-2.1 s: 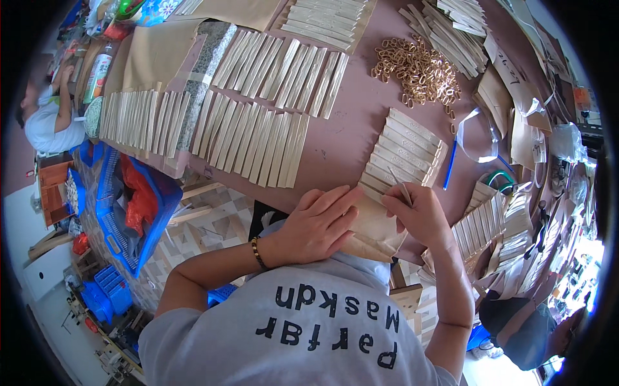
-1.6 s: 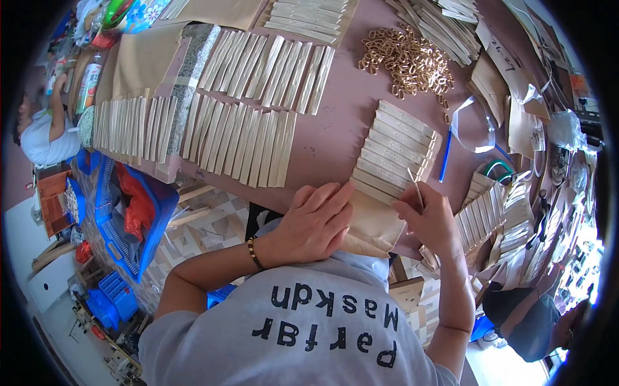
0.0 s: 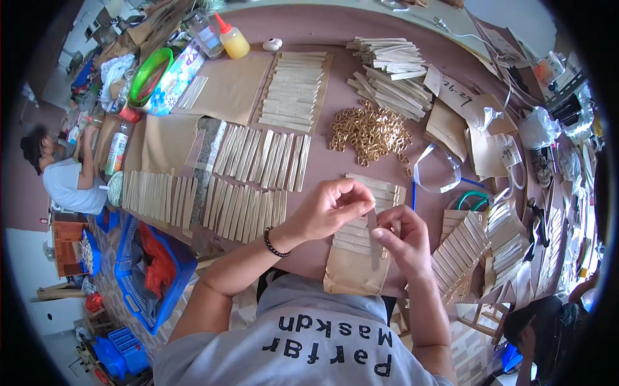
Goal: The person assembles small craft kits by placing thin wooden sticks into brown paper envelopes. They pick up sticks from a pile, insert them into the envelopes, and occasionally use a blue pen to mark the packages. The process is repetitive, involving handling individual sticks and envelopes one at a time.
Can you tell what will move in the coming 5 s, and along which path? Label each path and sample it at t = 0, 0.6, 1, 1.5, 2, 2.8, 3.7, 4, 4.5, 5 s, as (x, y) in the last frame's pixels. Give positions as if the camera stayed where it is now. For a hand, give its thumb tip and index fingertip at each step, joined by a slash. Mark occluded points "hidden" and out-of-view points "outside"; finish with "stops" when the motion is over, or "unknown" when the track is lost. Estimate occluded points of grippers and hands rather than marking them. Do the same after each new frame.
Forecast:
beige flat strip: (373, 236) (389, 218) (377, 211) (361, 212) (357, 212) (364, 213) (361, 230) (367, 226) (375, 221) (354, 216)
beige flat strip: (386, 246) (394, 230) (399, 221) hidden hidden hidden hidden hidden (391, 240) hidden
small gold buckle: hidden (356, 142) (353, 179) (352, 201) (352, 203) (354, 215) (350, 228) (344, 224) hidden hidden
left hand: (366, 207)/(369, 203) (362, 160)/(357, 158) (352, 184)/(346, 184) (346, 207)/(346, 202) (346, 211)/(348, 208) (346, 220)/(346, 217) (346, 235)/(339, 224) (340, 227)/(319, 223) (345, 230)/(351, 217) (342, 228)/(347, 225)
right hand: (380, 225)/(387, 223) (390, 210)/(387, 209) (376, 215)/(378, 214) (363, 216)/(367, 215) (360, 219)/(363, 216) (361, 224)/(366, 218) (358, 235)/(364, 227) (399, 222)/(391, 216) (385, 219)/(388, 226) (359, 229)/(348, 227)

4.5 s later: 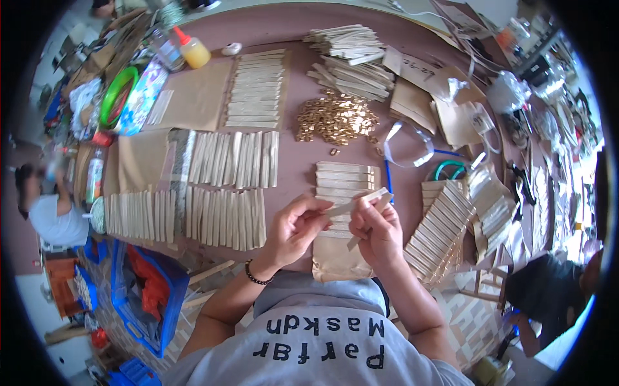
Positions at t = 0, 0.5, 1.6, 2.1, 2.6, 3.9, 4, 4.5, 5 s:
beige flat strip: (352, 205) (330, 203) (337, 245) (332, 244) (341, 243) hidden hidden hidden hidden
beige flat strip: (371, 220) hidden hidden hidden hidden (374, 238) (363, 249) (354, 222) (329, 215)
left hand: (324, 219)/(328, 204) (321, 217)/(326, 214) (324, 282)/(322, 258) (323, 280)/(321, 257) (321, 280)/(321, 258) (348, 245)/(348, 221) (360, 240)/(359, 223) (342, 173)/(335, 170) (325, 139)/(318, 140)
right hand: (362, 200)/(366, 207) (336, 214)/(326, 214) (340, 243)/(341, 244) (335, 241)/(338, 245) (357, 246)/(361, 241) (395, 179)/(350, 190) (383, 183)/(343, 192) (356, 221)/(349, 226) (332, 215)/(326, 219)

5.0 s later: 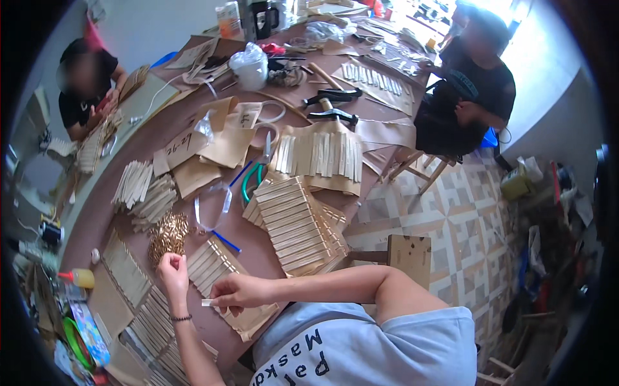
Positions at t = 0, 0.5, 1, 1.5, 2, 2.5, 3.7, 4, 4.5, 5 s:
beige flat strip: (213, 303) (199, 283) (208, 282) hidden hidden hidden (227, 297) (230, 300) (234, 304) (227, 287)
small gold buckle: (174, 254) (186, 285) (201, 285) hidden hidden hidden (223, 303) (226, 306) (230, 309) (220, 308)
left hand: (182, 257)/(179, 262) (184, 285)/(183, 287) (203, 289)/(199, 289) (207, 288)/(202, 289) (213, 285)/(210, 288) (232, 286)/(220, 290) (223, 308)/(214, 309) (228, 311)/(219, 309) (234, 314)/(222, 311) (222, 313)/(215, 301)
right hand: (211, 302)/(216, 306) (210, 282)/(210, 276) (215, 286)/(212, 281) (215, 290)/(215, 285) (223, 289)/(222, 283) (234, 291)/(228, 287) (229, 298)/(224, 294) (233, 299)/(229, 296) (234, 305)/(233, 301) (233, 285)/(222, 263)

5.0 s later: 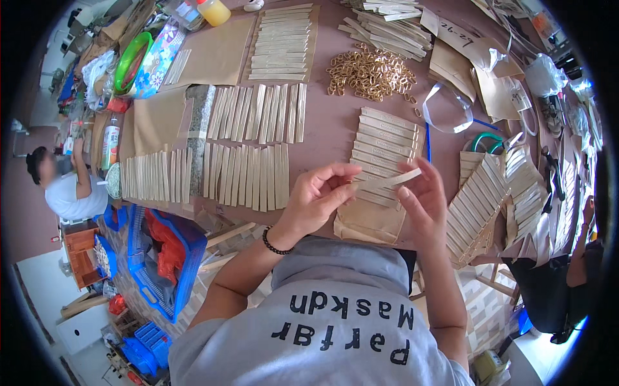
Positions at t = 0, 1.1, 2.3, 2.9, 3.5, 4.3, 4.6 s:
beige flat strip: (389, 180) (364, 209) (368, 211) (370, 210) hidden hidden hidden
beige flat strip: hidden hidden hidden (179, 69) (179, 69) (345, 166) (370, 165)
beige flat strip: hidden hidden hidden (175, 69) (175, 69) (323, 125) (376, 155)
left hand: (353, 190)/(360, 174) (348, 245)/(346, 221) (348, 241)/(348, 216) (342, 245)/(344, 216) (207, 69)/(190, 70) (306, 167)/(321, 149) (338, 114)/(332, 96)
right hand: (399, 189)/(412, 159) (370, 207)/(371, 210) (394, 214)/(400, 213) (403, 170)/(410, 168) (364, 185)/(360, 173) (340, 162)/(330, 135) (375, 188)/(370, 172)

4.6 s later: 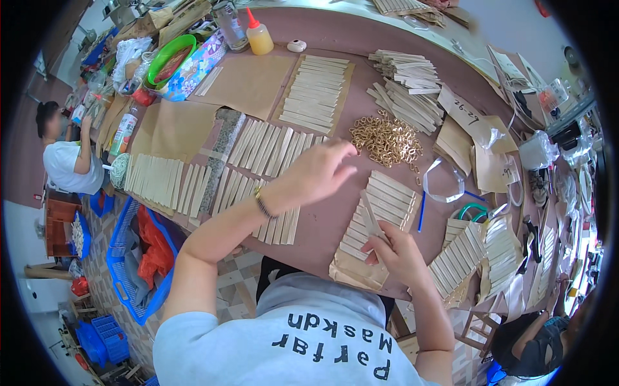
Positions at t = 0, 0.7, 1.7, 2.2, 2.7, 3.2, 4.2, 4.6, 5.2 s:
beige flat strip: (368, 220) (371, 223) (363, 229) (367, 228) (364, 226) (366, 228) (363, 239) stops
beige flat strip: (370, 209) (386, 211) (377, 225) (380, 224) (380, 224) (381, 221) (373, 228) stops
small gold buckle: hidden (363, 196) (353, 217) (354, 218) (356, 215) (359, 220) (353, 239) stops
left hand: (352, 172)/(350, 156) (360, 197)/(356, 194) (349, 222)/(347, 219) (351, 222)/(348, 220) (351, 219)/(350, 216) (353, 226)/(351, 222) (347, 240)/(348, 236) (351, 247)/(350, 240) (349, 246)/(349, 236)
right hand: (370, 240)/(368, 226) (382, 231)/(375, 229) (374, 243)/(377, 236) (373, 240)/(376, 236) (371, 241)/(375, 236) (372, 238)/(375, 233) (371, 245)/(373, 240) (371, 245)/(373, 241) (375, 242)/(376, 240)

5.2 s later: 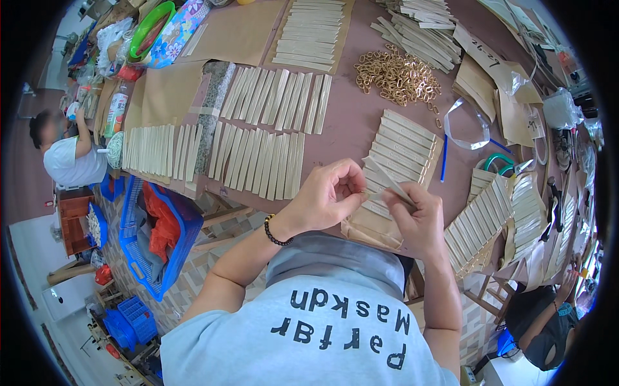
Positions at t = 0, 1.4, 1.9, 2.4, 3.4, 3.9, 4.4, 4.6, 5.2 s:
beige flat strip: (377, 195) (368, 217) (366, 218) (372, 220) (382, 222) (387, 223) (387, 223) hidden hidden
beige flat strip: (389, 180) (377, 203) (374, 201) (396, 206) (455, 192) (464, 186) (459, 181) stops
left hand: (363, 198)/(362, 187) (341, 249)/(351, 226) (341, 247)/(351, 227) (341, 245)/(349, 226) (405, 249)/(417, 202) (377, 248)/(389, 217) (372, 246)/(382, 221) (382, 239)/(390, 212) (394, 222)/(396, 201)
right hand: (393, 194)/(394, 191) (381, 223)/(381, 222) (376, 219)/(375, 220) (393, 224)/(393, 225) (443, 204)/(440, 222) (454, 198)/(443, 213) (449, 195)/(439, 209) stops

